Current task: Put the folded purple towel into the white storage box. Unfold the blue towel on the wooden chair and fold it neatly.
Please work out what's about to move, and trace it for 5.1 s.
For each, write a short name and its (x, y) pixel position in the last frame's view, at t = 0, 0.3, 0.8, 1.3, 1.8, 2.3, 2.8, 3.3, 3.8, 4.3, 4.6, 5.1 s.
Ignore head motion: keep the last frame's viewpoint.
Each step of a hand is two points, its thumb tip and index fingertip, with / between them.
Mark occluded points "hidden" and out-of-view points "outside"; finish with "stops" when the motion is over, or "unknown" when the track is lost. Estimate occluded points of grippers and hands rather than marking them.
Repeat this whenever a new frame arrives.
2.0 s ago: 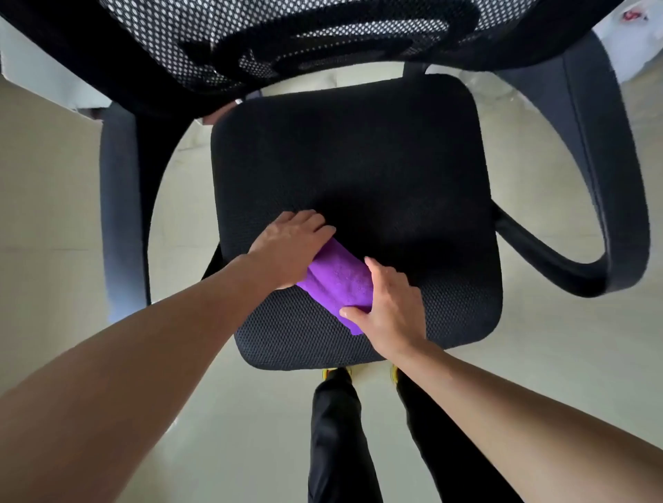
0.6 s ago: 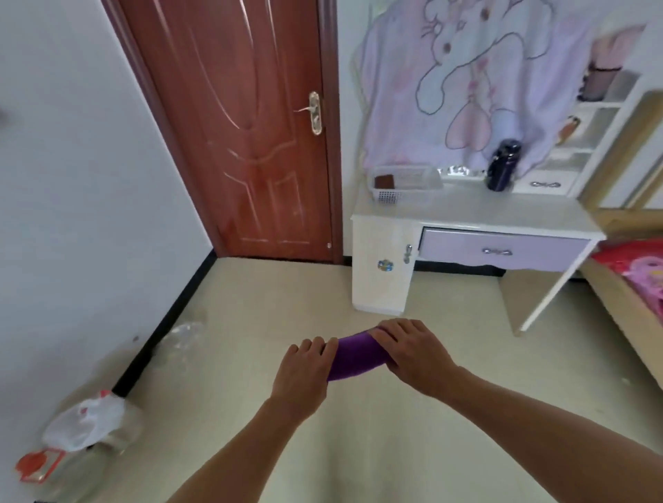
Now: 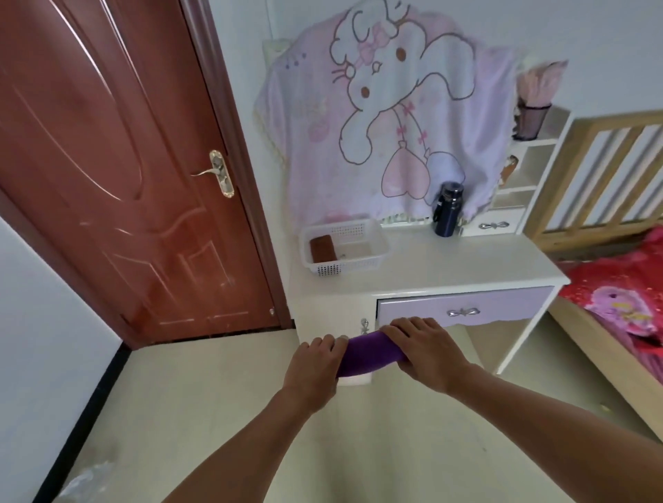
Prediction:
purple towel: (369, 352) (372, 283) (356, 218) (347, 234) (346, 243) (345, 242) (351, 241) hidden hidden hidden hidden hidden
left hand: (334, 368)/(344, 335) (347, 301)/(353, 278) (354, 244)/(342, 231) (351, 251)/(340, 249) (347, 256)/(343, 252) (352, 246)/(346, 257) (317, 269)/(314, 271) outside unknown
right hand: (404, 362)/(388, 336) (394, 290)/(385, 270) (365, 214)/(357, 199) (346, 225)/(340, 225) (343, 236)/(339, 231) (347, 244)/(337, 243) (322, 226)/(316, 230) (232, 411)/(214, 429) outside unknown

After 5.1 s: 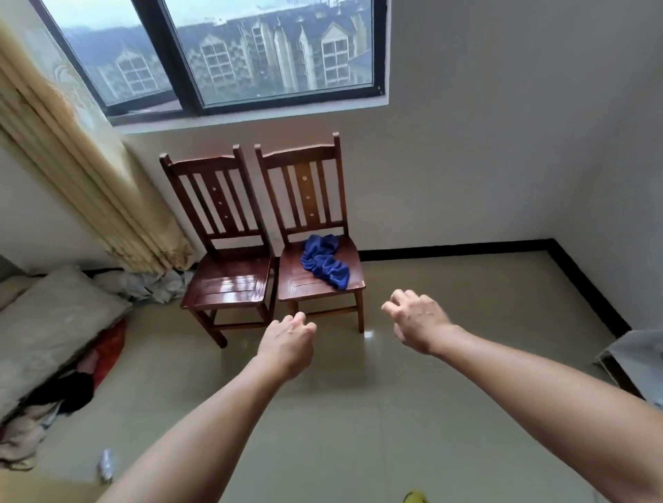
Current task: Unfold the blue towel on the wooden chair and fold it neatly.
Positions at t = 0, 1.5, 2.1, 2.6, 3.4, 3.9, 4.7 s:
blue towel: (324, 260) (324, 260) (319, 258) (310, 256) (310, 264) (314, 270) (314, 264)
left hand: (304, 336)/(307, 336) (298, 255)/(298, 259) (299, 258)/(300, 258) (291, 257)/(298, 257) (288, 272)/(284, 272) (291, 276)/(284, 276) (283, 241)/(282, 244)
right hand: (398, 322)/(388, 308) (327, 245)/(327, 243) (333, 262)/(333, 261) (308, 262)/(310, 259) (320, 255)/(326, 260) (331, 260)/(338, 260) (344, 231)/(344, 235)

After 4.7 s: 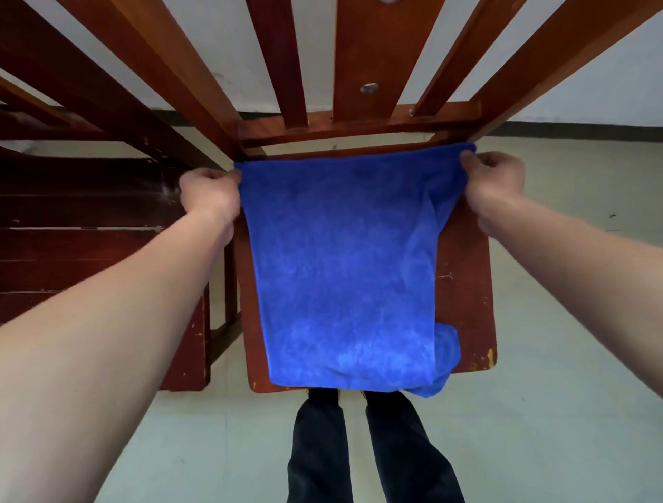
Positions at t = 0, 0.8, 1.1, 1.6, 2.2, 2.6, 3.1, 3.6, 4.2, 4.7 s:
blue towel: (347, 270) (352, 269) (358, 271) (359, 268) (360, 265) (360, 233) (366, 233) (367, 233) (380, 282) (359, 453)
left hand: (236, 169)/(234, 177) (286, 318)/(271, 332) (273, 322)/(261, 329) (279, 269)/(265, 250) (309, 335)/(312, 346) (295, 263)/(293, 265) (288, 258)/(287, 262) (371, 221)/(348, 208) (311, 373)/(301, 387) outside
right hand: (464, 149)/(460, 166) (419, 258)/(410, 258) (468, 282)/(475, 283) (476, 234)/(476, 218) (430, 350)/(458, 357) (453, 232)/(458, 242) (495, 235)/(495, 246) (480, 290)/(479, 282) (485, 366)/(485, 363) outside

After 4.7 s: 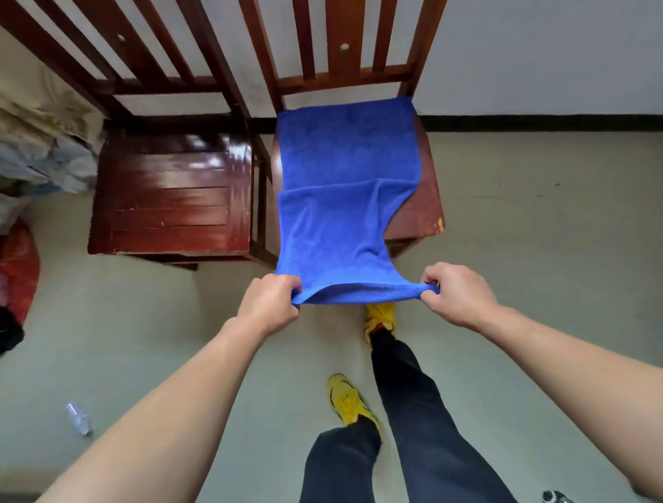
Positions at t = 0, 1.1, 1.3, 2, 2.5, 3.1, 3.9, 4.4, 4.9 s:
blue towel: (344, 202) (348, 243) (348, 214) (346, 157) (346, 175) (344, 169) (344, 165) (343, 162) (345, 160)
left hand: (288, 303)/(295, 302) (284, 349)/(266, 354) (271, 292)/(266, 294) (264, 115)/(267, 111) (277, 122)/(277, 121) (309, 154)/(305, 156) (279, 197)/(276, 203) (287, 153)/(283, 165) (287, 195)/(282, 194)
right hand: (428, 292)/(427, 293) (450, 331)/(448, 329) (450, 277)/(449, 276) (422, 108)/(423, 103) (406, 115)/(406, 117) (383, 155)/(382, 154) (414, 199)/(418, 202) (404, 151)/(408, 160) (413, 176)/(420, 183)

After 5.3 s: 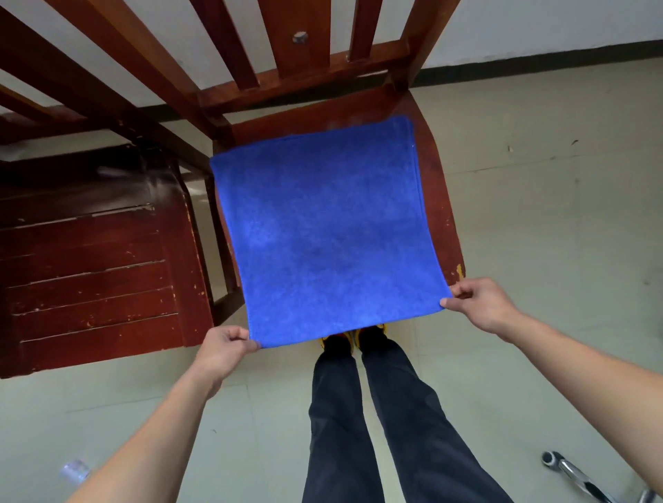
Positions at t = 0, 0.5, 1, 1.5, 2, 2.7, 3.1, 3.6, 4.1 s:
blue towel: (327, 233) (328, 234) (337, 245) (338, 283) (338, 291) (330, 243) stops
left hand: (260, 346)/(256, 346) (269, 353)/(252, 356) (271, 350)/(258, 364) (261, 381)/(256, 383) (247, 377)/(248, 362) (224, 218)/(224, 225) (292, 234)/(292, 210) (282, 287)/(277, 281) (268, 290)/(260, 238)
right hand: (440, 303)/(455, 309) (432, 316)/(440, 319) (443, 314)/(447, 320) (448, 338)/(460, 334) (476, 335)/(459, 312) (407, 179)/(421, 177) (359, 205)/(356, 195) (401, 236)/(400, 233) (395, 216)/(416, 215)

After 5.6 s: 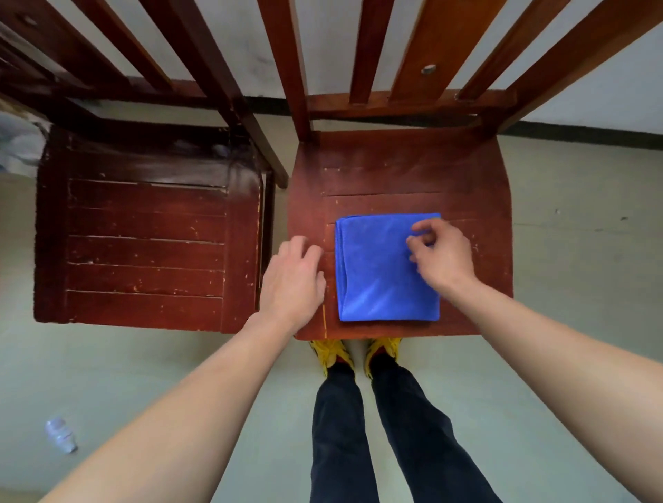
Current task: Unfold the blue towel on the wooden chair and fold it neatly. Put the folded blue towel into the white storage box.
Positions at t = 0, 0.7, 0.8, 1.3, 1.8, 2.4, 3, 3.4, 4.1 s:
blue towel: (385, 268) (385, 268) (385, 268) (387, 266) (398, 263) (395, 273) (393, 285) (463, 309) hidden
left hand: (320, 271)/(317, 252) (353, 298)/(366, 229) (354, 298)/(367, 229) (385, 245)/(396, 239) (398, 218)/(390, 213) (367, 261)/(379, 249) (374, 261)/(398, 236) (424, 306)/(459, 275) unknown
right hand: (411, 237)/(410, 230) (413, 308)/(412, 303) (422, 305)/(421, 308) (406, 289)/(426, 283) (442, 310)/(434, 279) (414, 310)/(411, 302) (412, 306)/(428, 275) (519, 352)/(516, 302) unknown

